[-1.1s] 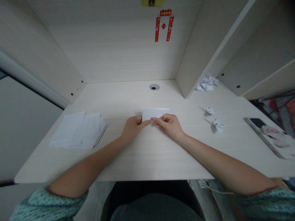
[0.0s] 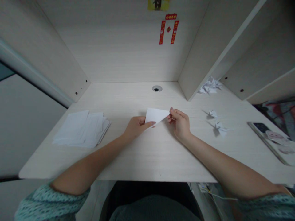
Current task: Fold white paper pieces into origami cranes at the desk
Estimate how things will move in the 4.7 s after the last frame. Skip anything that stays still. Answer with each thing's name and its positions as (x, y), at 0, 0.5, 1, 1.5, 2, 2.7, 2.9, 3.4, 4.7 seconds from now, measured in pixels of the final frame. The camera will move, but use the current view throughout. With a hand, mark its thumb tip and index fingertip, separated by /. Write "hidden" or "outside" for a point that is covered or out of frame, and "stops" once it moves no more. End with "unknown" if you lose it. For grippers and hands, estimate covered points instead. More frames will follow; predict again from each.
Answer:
white origami paper sheet: (155, 116) (155, 116) (155, 116) (154, 115) (153, 117) (150, 124) (149, 124) (144, 120) (142, 116)
left hand: (156, 123)/(155, 124) (156, 123)/(155, 125) (155, 123)/(154, 126) (155, 122)/(156, 121) (149, 115)/(146, 125) (152, 119)/(149, 126) (151, 117)/(148, 125) (143, 112)/(145, 114) (142, 110)/(143, 112)
right hand: (170, 108)/(170, 117) (172, 106)/(169, 118) (176, 105)/(170, 115) (156, 120)/(157, 124) (156, 119)/(156, 124) (153, 124)/(157, 131) (152, 124)/(155, 130) (151, 127)/(154, 133) (153, 126)/(154, 129)

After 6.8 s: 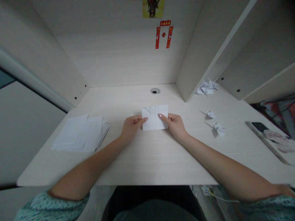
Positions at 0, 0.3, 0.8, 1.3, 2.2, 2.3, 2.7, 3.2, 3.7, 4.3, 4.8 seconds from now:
white origami paper sheet: (155, 118) (155, 118) (151, 114) (150, 115) (152, 119) (151, 119) (151, 120) (152, 121) (152, 122) (152, 125) (152, 121)
left hand: (148, 118)/(145, 125) (147, 119)/(144, 126) (144, 115)/(145, 118) (142, 115)/(144, 117) (150, 120)/(147, 113) (150, 119)/(148, 115) (149, 119)/(148, 114) (149, 119)/(148, 116) (149, 120)/(149, 118) (149, 122)/(150, 119) (148, 119)/(147, 118)
right hand: (159, 115)/(160, 122) (160, 116)/(159, 122) (161, 119)/(158, 109) (155, 126)/(153, 120) (158, 119)/(160, 111) (157, 119)/(159, 110) (158, 118)/(158, 110) (158, 119)/(158, 113) (156, 120)/(157, 115) (155, 123)/(154, 120) (159, 117)/(161, 111)

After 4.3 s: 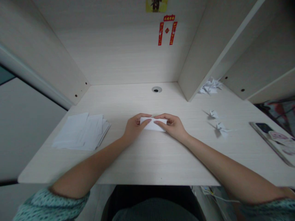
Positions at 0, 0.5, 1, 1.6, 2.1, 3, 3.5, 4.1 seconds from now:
left hand: (150, 121)/(151, 118) (149, 118)/(148, 117) (152, 123)/(153, 118) (150, 119)/(150, 114) (150, 119)/(150, 115) (150, 120)/(151, 115) (153, 121)/(150, 111) (150, 119)/(147, 110)
right hand: (156, 122)/(155, 119) (161, 116)/(162, 110) (157, 120)/(158, 113) (158, 119)/(157, 115) (159, 118)/(158, 114) (151, 125)/(154, 127) (156, 121)/(160, 127) (155, 120)/(156, 124)

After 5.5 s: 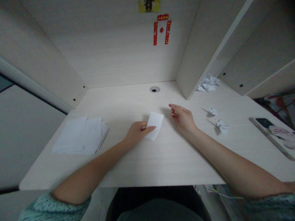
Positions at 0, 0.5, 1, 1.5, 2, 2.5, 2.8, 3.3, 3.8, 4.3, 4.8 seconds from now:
white origami paper sheet: (154, 126) (150, 123) (148, 127) (147, 127) (142, 121) (142, 121) (145, 123) (145, 123) (144, 126) (144, 127) (149, 116)
left hand: (155, 128)/(155, 131) (153, 124)/(153, 124) (152, 121)/(150, 129) (150, 121)/(149, 128) (143, 115)/(143, 122) (142, 114)/(142, 120) (147, 117)/(144, 126) (146, 116)/(144, 125) (148, 119)/(147, 120) (144, 115)/(145, 117) (130, 107)/(139, 108)
right hand: (169, 106)/(169, 108) (155, 122)/(157, 128) (153, 124)/(156, 132) (150, 126)/(154, 134) (149, 130)/(151, 135) (155, 122)/(152, 125) (149, 129)/(153, 133) (150, 129)/(158, 135) (150, 132)/(159, 137) (150, 133)/(158, 139) (157, 122)/(157, 128)

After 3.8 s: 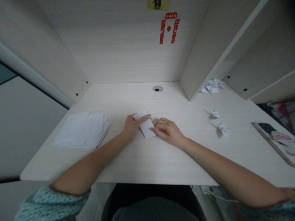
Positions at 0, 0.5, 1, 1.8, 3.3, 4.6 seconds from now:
white origami paper sheet: (145, 124) (145, 125) (151, 115) (152, 113) (155, 118) (151, 117)
left hand: (150, 117)/(149, 118) (147, 113)/(147, 115) (133, 104)/(141, 106) (151, 116)/(153, 122) (156, 126)/(156, 112) (145, 115)/(148, 112)
right hand: (152, 130)/(160, 136) (151, 131)/(159, 137) (159, 121)/(159, 127) (160, 118)/(161, 126) (157, 121)/(157, 122) (166, 120)/(155, 116)

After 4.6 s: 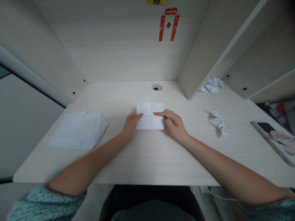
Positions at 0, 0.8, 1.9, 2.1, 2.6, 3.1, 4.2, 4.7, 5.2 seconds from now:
left hand: (144, 115)/(147, 112) (139, 109)/(150, 113) (152, 119)/(150, 111) (151, 117)/(148, 112) (151, 118)/(150, 115) (151, 118)/(150, 113) (151, 118)/(151, 113) (152, 120)/(152, 115) (149, 117)/(148, 112)
right hand: (165, 119)/(154, 115) (159, 116)/(158, 116) (157, 118)/(162, 108) (156, 120)/(159, 108) (159, 115)/(157, 109) (160, 116)/(158, 108) (159, 116)/(159, 109) (161, 115)/(159, 109) (153, 121)/(156, 125)

